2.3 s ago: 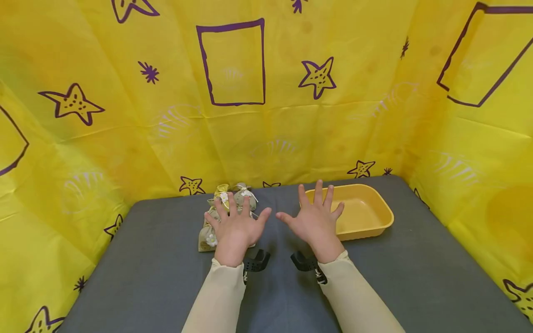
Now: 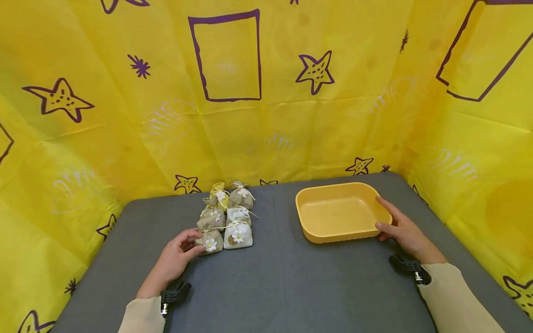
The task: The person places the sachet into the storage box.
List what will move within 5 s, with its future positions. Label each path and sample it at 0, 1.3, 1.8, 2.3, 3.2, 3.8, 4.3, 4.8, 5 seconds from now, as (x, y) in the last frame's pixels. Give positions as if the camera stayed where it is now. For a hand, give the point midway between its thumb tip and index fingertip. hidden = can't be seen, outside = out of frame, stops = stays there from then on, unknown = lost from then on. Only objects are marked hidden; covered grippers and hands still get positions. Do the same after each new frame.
tan burlap sachet with white flower: (209, 240) (199, 245) (210, 220) (257, 201) (337, 207) (349, 204) (358, 203) stops
left hand: (199, 244) (191, 243) (199, 220) (251, 202) (332, 206) (349, 208) (362, 208) (359, 205) (356, 215)

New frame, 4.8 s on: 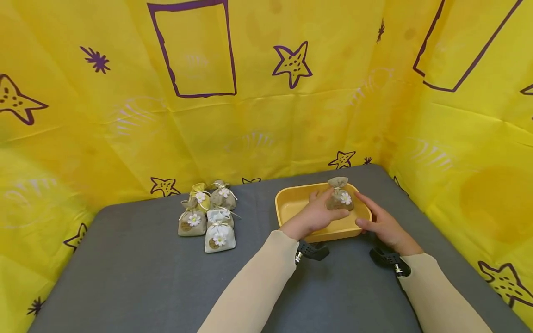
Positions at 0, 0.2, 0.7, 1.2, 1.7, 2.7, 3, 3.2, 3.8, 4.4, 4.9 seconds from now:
white sachet with white flower: (220, 238) (220, 238) (220, 238) (220, 238) (220, 238) (221, 239) (222, 240) (224, 240) (224, 241) (230, 234) (283, 205)
left hand: (341, 201) (338, 212) (278, 244) (205, 249) (195, 243) (214, 245) (216, 246) (217, 243) (221, 245) (226, 238) (282, 207)

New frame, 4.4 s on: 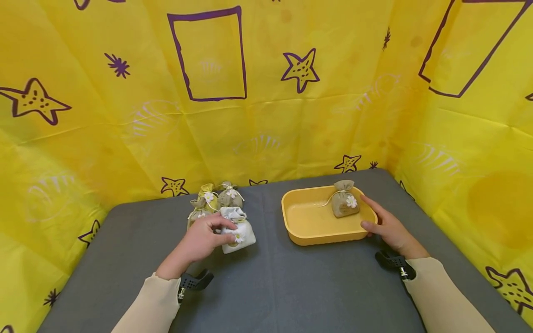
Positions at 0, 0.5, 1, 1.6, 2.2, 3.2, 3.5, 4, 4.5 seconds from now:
white sachet with white flower: (237, 232) (290, 206) (320, 201) stops
left hand: (234, 236) (288, 207) (317, 202) (322, 207) (326, 205) (262, 235) (233, 249) (178, 245) (172, 226)

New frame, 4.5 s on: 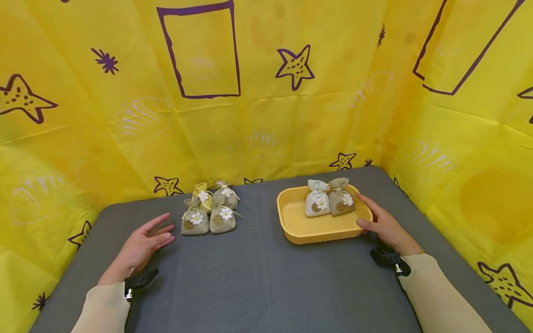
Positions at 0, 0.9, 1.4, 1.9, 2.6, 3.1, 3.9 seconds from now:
tan burlap sachet with white flower: (195, 220) (196, 221) (195, 231) (194, 239) (207, 243) (245, 220) (297, 202)
left hand: (165, 227) (189, 222) (189, 233) (188, 242) (201, 244) (240, 222) (293, 202)

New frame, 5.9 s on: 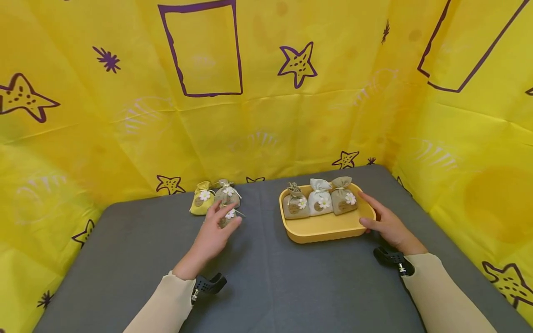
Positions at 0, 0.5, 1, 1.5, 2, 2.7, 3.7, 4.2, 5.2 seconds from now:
gray-beige burlap sachet with white flower: (227, 216) (227, 216) (227, 216) (227, 216) (227, 220) (234, 227) (257, 215) (297, 203) (347, 215)
left hand: (234, 211) (193, 222) (202, 221) (215, 218) (220, 219) (227, 228) (251, 218) (292, 206) (347, 217)

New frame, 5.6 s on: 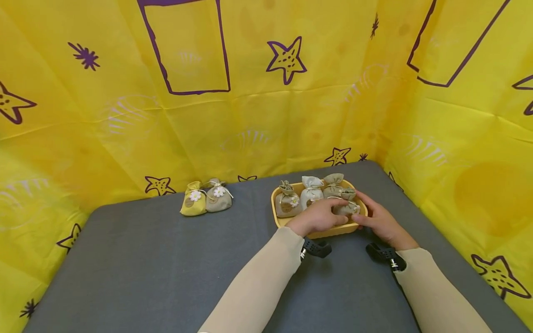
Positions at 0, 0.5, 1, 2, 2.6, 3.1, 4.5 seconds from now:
yellow sachet with white flower: (193, 202) (193, 202) (193, 202) (193, 202) (193, 202) (193, 202) (189, 233)
left hand: (349, 212) (349, 212) (341, 217) (208, 240) (149, 228) (163, 210) (185, 231)

